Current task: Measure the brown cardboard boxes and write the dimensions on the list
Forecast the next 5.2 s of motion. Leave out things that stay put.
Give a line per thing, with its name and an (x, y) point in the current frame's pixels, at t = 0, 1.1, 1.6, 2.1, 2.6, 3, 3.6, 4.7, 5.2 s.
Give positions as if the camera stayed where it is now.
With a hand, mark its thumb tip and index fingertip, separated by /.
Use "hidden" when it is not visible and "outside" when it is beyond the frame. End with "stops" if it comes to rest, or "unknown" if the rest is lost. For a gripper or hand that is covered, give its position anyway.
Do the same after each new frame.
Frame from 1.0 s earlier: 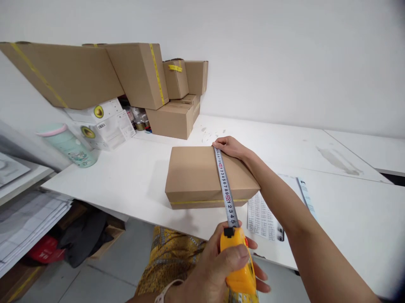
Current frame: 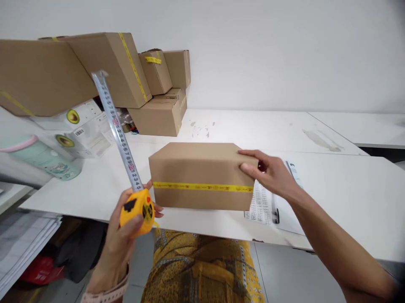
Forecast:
brown cardboard box with yellow tape: (202, 175) (206, 160) (213, 160) (213, 160) (213, 160) (213, 160) (213, 160) (213, 160) (216, 166)
yellow tape measure: (138, 213) (170, 244) (190, 227) (201, 245) (164, 240) (167, 231) (170, 223) (142, 176) (142, 176)
handwritten paper list pad: (273, 199) (273, 199) (273, 199) (273, 199) (273, 199) (273, 199) (273, 199) hidden (312, 179)
black and clear pen: (275, 210) (275, 210) (275, 210) (275, 210) (275, 210) (275, 210) (275, 210) hidden (357, 182)
left hand: (151, 210)/(148, 188) (170, 241)/(191, 221) (193, 212)/(209, 210) (201, 238)/(218, 226) (164, 265)/(194, 225) unknown
right hand: (238, 165)/(236, 155) (231, 187)/(216, 158) (224, 127)/(217, 126) (218, 137)/(213, 140) (246, 116)/(236, 118) (281, 145)/(248, 147) (219, 221)/(223, 232) unknown

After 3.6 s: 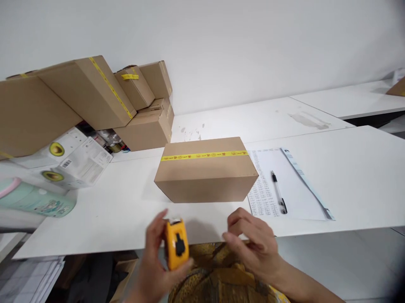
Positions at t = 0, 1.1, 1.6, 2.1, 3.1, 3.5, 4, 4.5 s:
brown cardboard box with yellow tape: (206, 169) (206, 169) (210, 174) (234, 184) (206, 177) stops
yellow tape measure: (177, 243) (140, 197) stops
handwritten paper list pad: (285, 184) hidden (308, 164) (299, 181) (274, 228) (277, 227) (274, 215) (274, 215)
black and clear pen: (278, 192) hidden (351, 158) hidden hidden (245, 125) (238, 135) (247, 132)
left hand: (186, 252)/(162, 213) (174, 168)/(163, 142) (192, 180)/(178, 148) (208, 213)/(207, 193) (243, 203)/(240, 171) (237, 197)/(239, 169) (235, 189)/(235, 170) (234, 185)/(232, 172)

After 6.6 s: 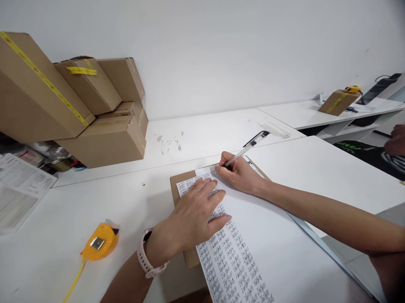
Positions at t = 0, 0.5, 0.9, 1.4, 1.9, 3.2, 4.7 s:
handwritten paper list pad: (266, 237) (266, 237) (266, 237) (266, 237) (266, 237) (266, 237) (260, 248)
black and clear pen: (245, 150) (246, 148) (245, 149) (245, 147) (244, 147) (245, 146) (272, 175)
right hand: (215, 169)/(224, 171) (217, 169)/(225, 171) (216, 170)/(225, 171) (218, 168)/(226, 169) (218, 168)/(226, 169) (221, 167)/(227, 168) (275, 189)/(267, 185)

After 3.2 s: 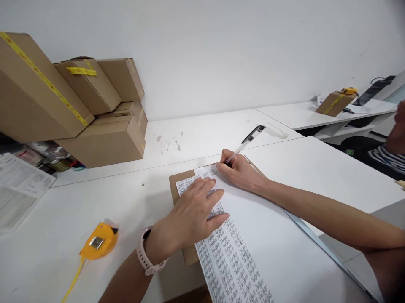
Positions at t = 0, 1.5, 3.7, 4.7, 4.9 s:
yellow tape measure: (99, 241) (99, 241) (121, 259) (137, 236) (135, 236)
handwritten paper list pad: (265, 236) (268, 258) (311, 207) stops
black and clear pen: (243, 146) (270, 175) hidden hidden hidden
left hand: (228, 215)/(222, 196) (226, 214)/(222, 194) (117, 272)/(117, 226) (138, 234)/(147, 228) (139, 230)/(151, 217)
right hand: (219, 166)/(226, 167) (273, 188)/(265, 185) (352, 259)/(340, 230) (267, 170)/(278, 182) (258, 174)/(262, 188)

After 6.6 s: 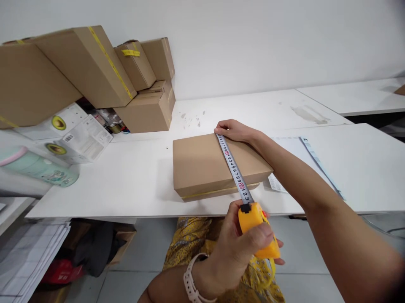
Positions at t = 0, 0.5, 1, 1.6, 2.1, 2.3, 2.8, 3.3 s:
brown cardboard box with yellow tape: (218, 166) (218, 166) (217, 158) (216, 163) (214, 157) stops
yellow tape measure: (258, 230) (173, 231) (156, 173) (226, 245) (230, 245) (230, 244) (231, 245) (229, 251)
left hand: (276, 231)/(261, 215) (186, 241)/(173, 205) (161, 177)/(158, 161) (234, 270)/(228, 219) (240, 271)/(232, 224) (240, 271)/(232, 225) (244, 270)/(232, 223) (242, 280)/(230, 228)
right hand: (214, 131)/(221, 136) (275, 126)/(261, 136) (254, 135)/(254, 133) (243, 131)/(234, 132) (238, 130)/(220, 125) (238, 129)/(220, 125) (237, 129)/(219, 125) (235, 128)/(222, 121)

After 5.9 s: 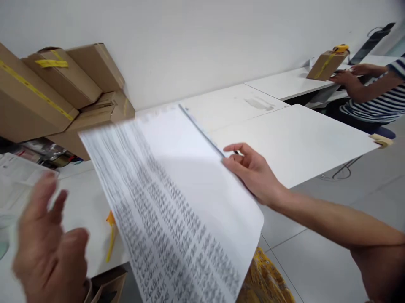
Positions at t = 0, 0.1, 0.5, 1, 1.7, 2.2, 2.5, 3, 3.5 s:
handwritten paper list pad: (177, 206) (184, 208) (197, 215) (198, 210) (215, 207) (217, 198) stops
black and clear pen: (236, 152) (234, 153) (240, 161) (241, 162) (201, 115) (197, 116) (196, 116) stops
right hand: (224, 153)/(227, 148) (218, 168)/(223, 165) (240, 150)/(247, 153) (241, 151)/(235, 151) (176, 102)/(175, 121) unknown

